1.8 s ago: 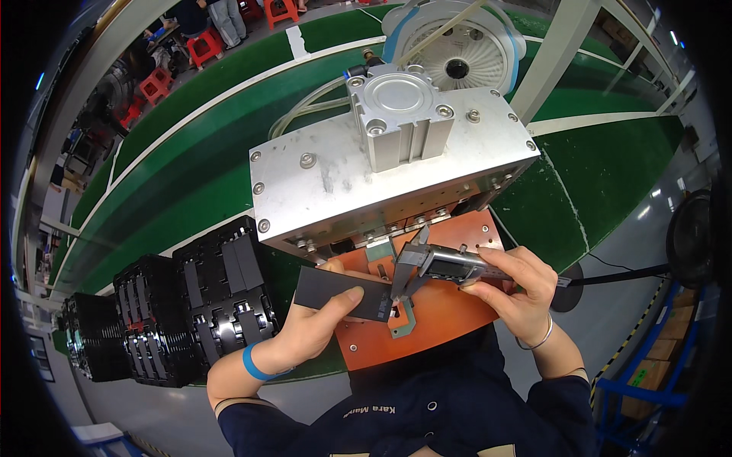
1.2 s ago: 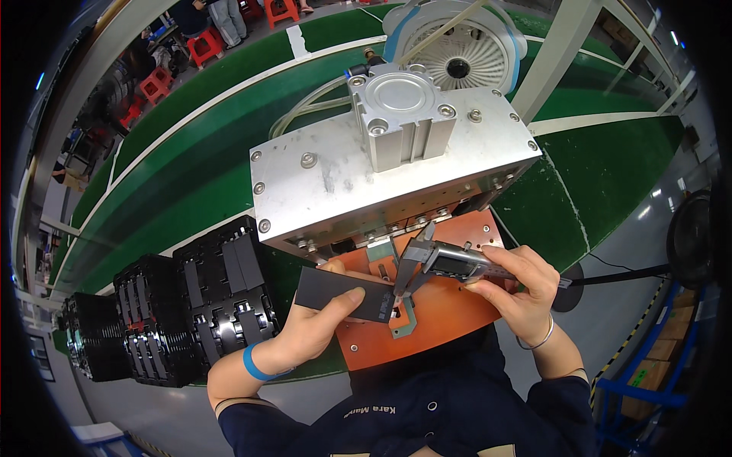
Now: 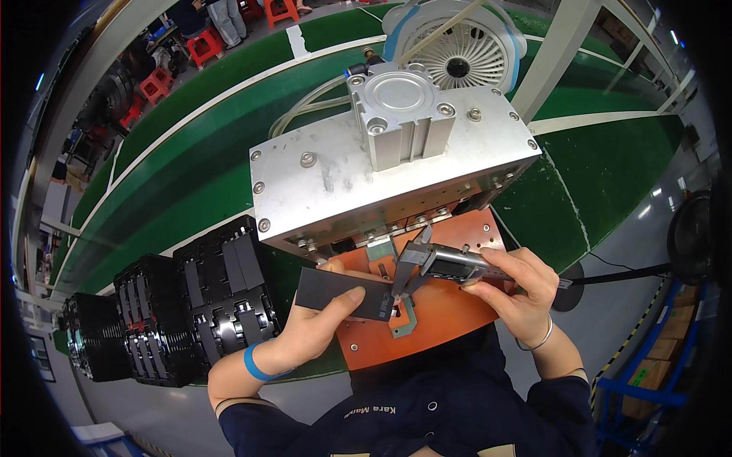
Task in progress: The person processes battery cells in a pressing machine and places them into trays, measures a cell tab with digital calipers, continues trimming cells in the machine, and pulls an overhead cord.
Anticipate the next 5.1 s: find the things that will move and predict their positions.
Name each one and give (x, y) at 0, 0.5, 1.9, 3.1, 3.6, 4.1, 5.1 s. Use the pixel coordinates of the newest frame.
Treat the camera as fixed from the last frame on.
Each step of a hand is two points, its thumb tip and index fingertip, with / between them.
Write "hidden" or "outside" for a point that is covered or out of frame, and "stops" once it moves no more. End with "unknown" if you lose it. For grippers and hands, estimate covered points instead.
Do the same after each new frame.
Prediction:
left hand: (357, 291)/(345, 285) (356, 290)/(346, 283) (355, 288)/(349, 281) (352, 282)/(347, 276) (356, 284)/(355, 278) (356, 284)/(355, 278) (355, 282)/(354, 270)

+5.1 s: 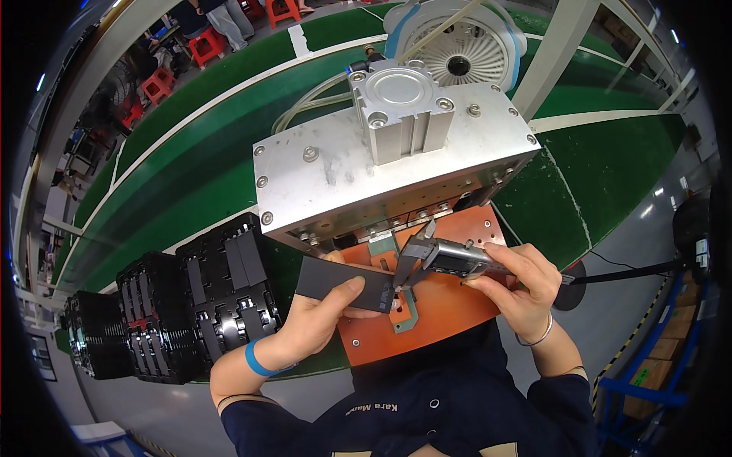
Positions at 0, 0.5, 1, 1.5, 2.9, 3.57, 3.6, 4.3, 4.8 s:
digital calipers: (455, 259) (452, 262) (452, 262) (451, 263) (547, 213) (533, 208) stops
flat black battery cell: (345, 284) (344, 284) (343, 285) (343, 281) (217, 274) stops
flat black battery cell: (253, 257) (253, 257) (253, 257) (253, 257) (253, 257) (239, 257) (241, 252) (282, 316) (445, 283)
left hand: (356, 278)/(356, 266) (353, 279)/(351, 277) (355, 280)/(349, 275) (352, 276)/(350, 272) (235, 288)/(217, 262) (254, 248)/(229, 259) (256, 248)/(228, 263) (277, 319)/(286, 316) (442, 276)/(427, 299)
right hand: (470, 280)/(487, 245) (468, 282)/(485, 246) (469, 282)/(485, 247) (465, 281)/(484, 248) (542, 217)/(552, 204) (626, 450)/outside unknown

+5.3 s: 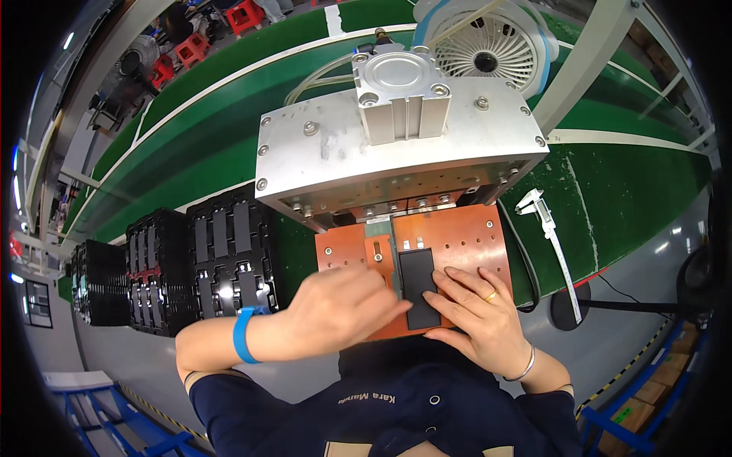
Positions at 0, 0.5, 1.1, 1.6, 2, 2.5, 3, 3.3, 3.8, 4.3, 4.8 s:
flat black battery cell: (419, 289) (424, 294) (427, 296) (425, 293) (424, 293) (419, 257) (417, 261) (417, 258) (419, 257) (391, 290) (377, 306)
left hand: (394, 309)/(377, 300) (405, 359)/(423, 319) (403, 355)/(424, 320) (402, 353)/(423, 320) (400, 357)/(416, 316) (399, 350)/(416, 296) (398, 350)/(414, 301) (396, 344)/(413, 296) (396, 333)/(410, 297) (388, 291)/(371, 303) (376, 305)/(362, 316)
right hand: (433, 335)/(432, 296) (434, 277)/(421, 257) (434, 281)/(418, 256) (428, 278)/(415, 250) (431, 338)/(432, 301) (428, 307)/(424, 269) (427, 306)/(427, 271) (426, 312)/(423, 278) (436, 259)/(449, 240) (409, 290)/(405, 251) (410, 248)/(406, 254)

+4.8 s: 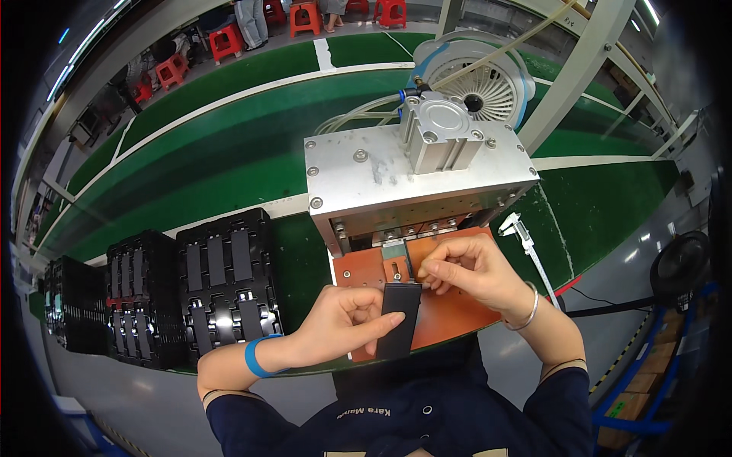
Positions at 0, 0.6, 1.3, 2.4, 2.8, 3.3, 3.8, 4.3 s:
flat black battery cell: (398, 320) (400, 330) (239, 286) (204, 324) hidden hidden hidden hidden
flat black battery cell: (250, 321) (250, 321) (250, 321) (251, 337) (309, 335) (433, 294) stops
left hand: (396, 320)/(381, 332) (402, 328)/(374, 342) (235, 293)/(230, 308) (209, 317)/(196, 331) (251, 255)/(239, 276) (315, 261)/(288, 271) (426, 372)/(438, 325) (424, 369)/(438, 325)
right hand: (429, 264)/(422, 270) (431, 293)/(424, 298) (455, 293)/(454, 293) (257, 325)/(252, 319) (355, 325)/(317, 318) (464, 289)/(446, 275) (437, 282)/(423, 268) (438, 288)/(423, 264)

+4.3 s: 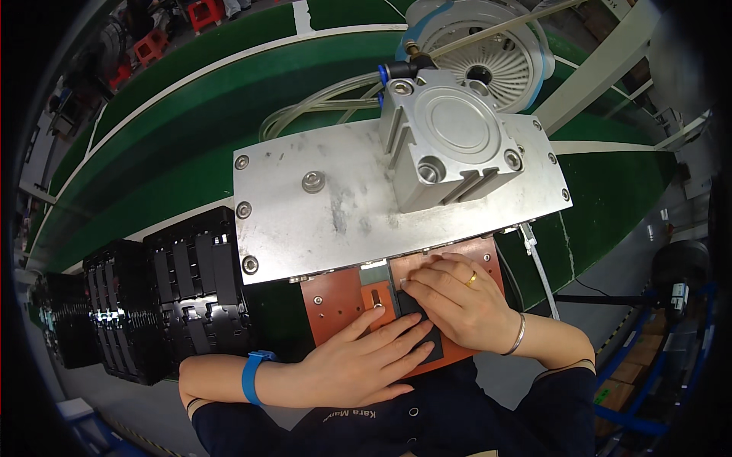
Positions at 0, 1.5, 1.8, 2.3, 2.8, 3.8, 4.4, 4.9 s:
flat black battery cell: (420, 323) (412, 291) (412, 293) (412, 291) (420, 305) (209, 310) (179, 336) hidden
left hand: (410, 391)/(426, 346) (406, 380)/(412, 327) (406, 381)/(411, 329) (405, 370)/(414, 322) (407, 368)/(419, 327) (221, 319)/(212, 332) (176, 343)/(171, 340) (168, 339)/(165, 335)
right hand: (428, 305)/(411, 281) (432, 337)/(430, 307) (433, 338)/(430, 308) (437, 350)/(421, 316) (429, 289)/(444, 276) (418, 344)/(436, 334) (426, 380)/(427, 373) (443, 398)/(435, 382)

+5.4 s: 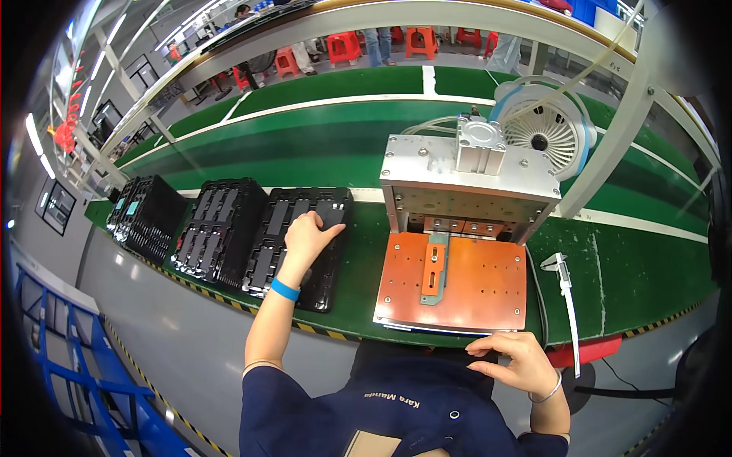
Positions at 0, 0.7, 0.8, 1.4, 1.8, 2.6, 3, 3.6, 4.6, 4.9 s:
flat black battery cell: (331, 222) (461, 290) (464, 287) (458, 294) (457, 295) (458, 274) (456, 283) (456, 270) (261, 268) (255, 266)
left hand: (341, 227)/(316, 226) (440, 306)/(420, 298) (434, 322)/(431, 292) (431, 353)/(452, 309) (431, 351)/(451, 310) (429, 344)/(450, 295) (427, 350)/(451, 305) (429, 325)/(443, 292) (258, 269)/(247, 268) (249, 267)/(234, 265)
right hand: (471, 368)/(473, 350) (469, 282)/(465, 296) (472, 277)/(476, 296) (467, 287)/(461, 266) (468, 291)/(460, 266) (457, 312)/(476, 301) (457, 313)/(477, 305) (467, 281)/(484, 273) (459, 338)/(469, 331) (457, 344)/(463, 337)

